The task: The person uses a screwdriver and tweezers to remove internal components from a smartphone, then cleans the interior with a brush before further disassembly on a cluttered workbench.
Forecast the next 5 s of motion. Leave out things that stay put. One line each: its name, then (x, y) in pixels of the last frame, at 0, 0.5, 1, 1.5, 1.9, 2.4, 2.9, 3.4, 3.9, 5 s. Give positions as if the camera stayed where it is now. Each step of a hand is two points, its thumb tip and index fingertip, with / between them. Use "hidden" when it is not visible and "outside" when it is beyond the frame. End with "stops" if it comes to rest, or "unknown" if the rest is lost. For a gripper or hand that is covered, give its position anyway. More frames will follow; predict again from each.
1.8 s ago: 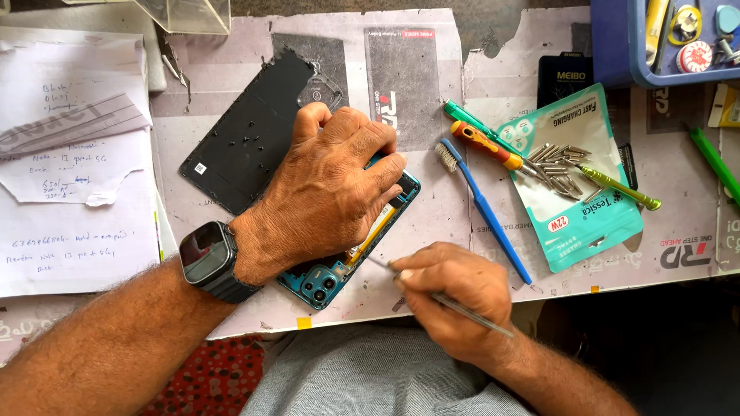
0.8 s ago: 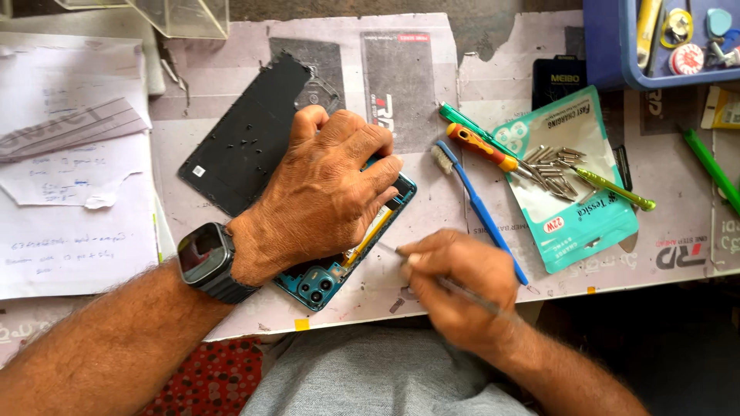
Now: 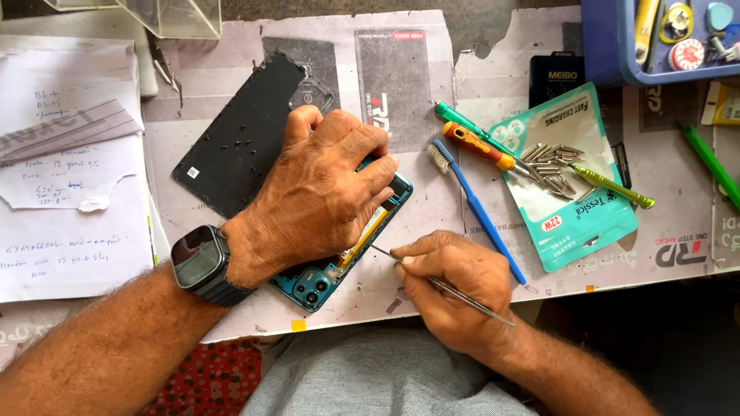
metal tweezers: (443, 285) (432, 301) (444, 299) (444, 303) (444, 295) (419, 317) (476, 290) (396, 295) (395, 364) (424, 314)
right hand: (398, 273)/(411, 271) (396, 277)/(408, 272) (399, 277)/(408, 272) (402, 275)/(409, 269) (395, 285)/(401, 284) (395, 288)/(401, 288) (419, 288)/(424, 275) (383, 264)/(373, 239) (384, 337)/(394, 317) (384, 296)/(380, 279)

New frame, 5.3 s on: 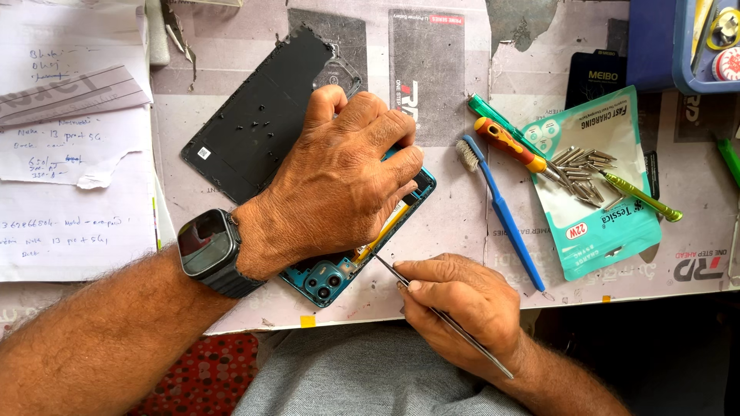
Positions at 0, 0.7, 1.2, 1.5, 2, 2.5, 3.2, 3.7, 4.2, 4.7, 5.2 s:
metal tweezers: (444, 317) (455, 315) (458, 304) (459, 305) (442, 318) (485, 328) (458, 338) (484, 306) (482, 263) (472, 280) (481, 267)
right hand: (402, 288)/(422, 288) (404, 284)/(425, 284) (411, 278)/(431, 280) (411, 280)/(432, 282) (405, 292)/(424, 292) (439, 290)/(433, 280) (428, 312)/(451, 314) (435, 301)/(444, 281) (438, 268)/(452, 247) (432, 258)/(460, 259) (437, 255)/(466, 255)

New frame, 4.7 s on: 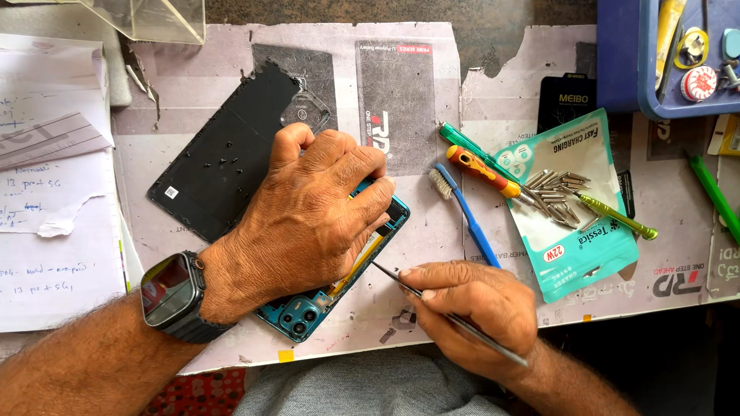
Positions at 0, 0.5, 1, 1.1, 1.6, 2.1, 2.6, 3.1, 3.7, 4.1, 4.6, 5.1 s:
metal tweezers: (450, 315) (459, 300) (457, 311) (452, 317) (455, 310) (459, 302) (458, 303) (458, 298) (470, 294) (469, 293) (465, 294) (454, 307)
right hand: (410, 292)/(437, 295) (416, 287)/(444, 289) (411, 290)/(439, 294) (409, 292)/(439, 297) (414, 287)/(442, 290) (414, 287)/(443, 291) (412, 286)/(440, 290) (415, 282)/(446, 287) (426, 272)/(454, 277) (424, 273)/(454, 279) (422, 277)/(453, 281) (418, 283)/(450, 286)

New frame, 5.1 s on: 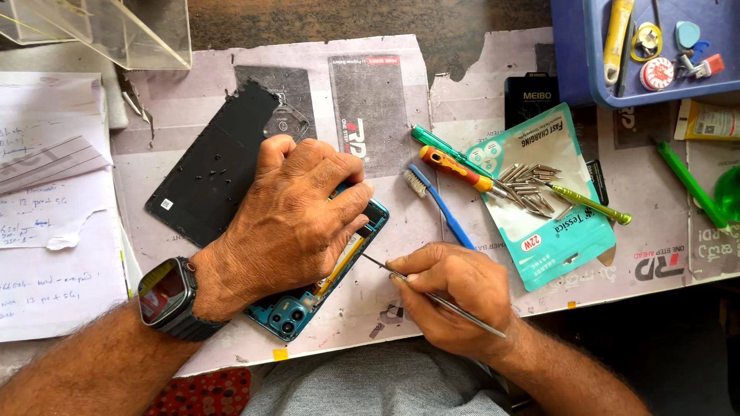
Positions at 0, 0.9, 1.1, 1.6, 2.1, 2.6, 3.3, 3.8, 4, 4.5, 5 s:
metal tweezers: (434, 296) (437, 292) (436, 294) (441, 289) (437, 294) (437, 291) (437, 293) (445, 284) (430, 300) (440, 294) (442, 288)
right hand: (400, 276)/(427, 276) (401, 273)/(427, 274) (399, 274)/(426, 273) (402, 271)/(428, 274) (401, 271)/(426, 273) (393, 269)/(409, 261) (390, 265)/(410, 264) (392, 262)/(410, 262) (386, 271)/(402, 270) (387, 268)/(406, 268) (389, 267)/(408, 266)

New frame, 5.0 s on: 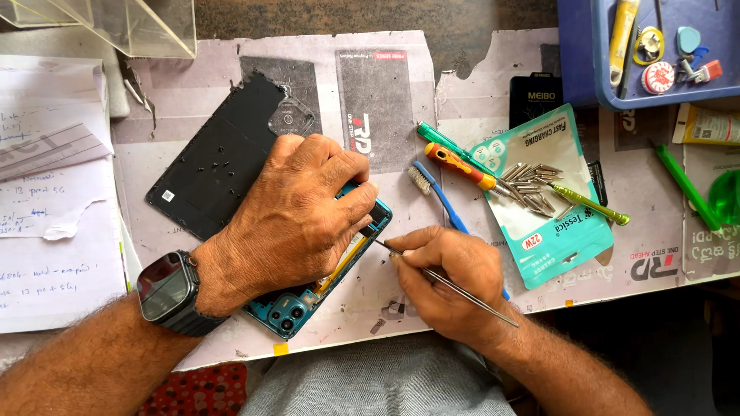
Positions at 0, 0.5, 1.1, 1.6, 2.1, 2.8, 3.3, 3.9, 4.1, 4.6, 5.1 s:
metal tweezers: (446, 283) (440, 289) (446, 289) (448, 282) (455, 278) (456, 272) (452, 277) (457, 273) (452, 278) (444, 258) (376, 268)
right hand: (393, 263)/(412, 262) (394, 261)/(413, 260) (394, 262)/(413, 260) (398, 257)/(418, 257) (399, 254)/(421, 254) (401, 250)/(424, 250) (402, 251)/(423, 250) (405, 247)/(426, 247) (404, 249)/(426, 247) (416, 255)/(413, 234) (400, 249)/(382, 227)

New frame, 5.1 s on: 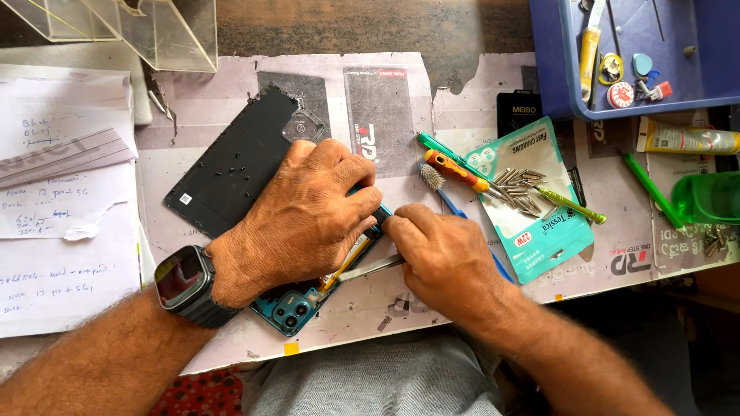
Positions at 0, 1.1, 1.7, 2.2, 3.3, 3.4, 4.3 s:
metal tweezers: (384, 263) (478, 264) (462, 263) (463, 263) (460, 266) (461, 266) (429, 307)
right hand: (406, 246)/(390, 224) (439, 258)/(423, 249) (418, 255)/(431, 245) (421, 246)/(434, 242) (418, 249)/(438, 246) (418, 249)/(437, 247) (388, 281)/(406, 279)

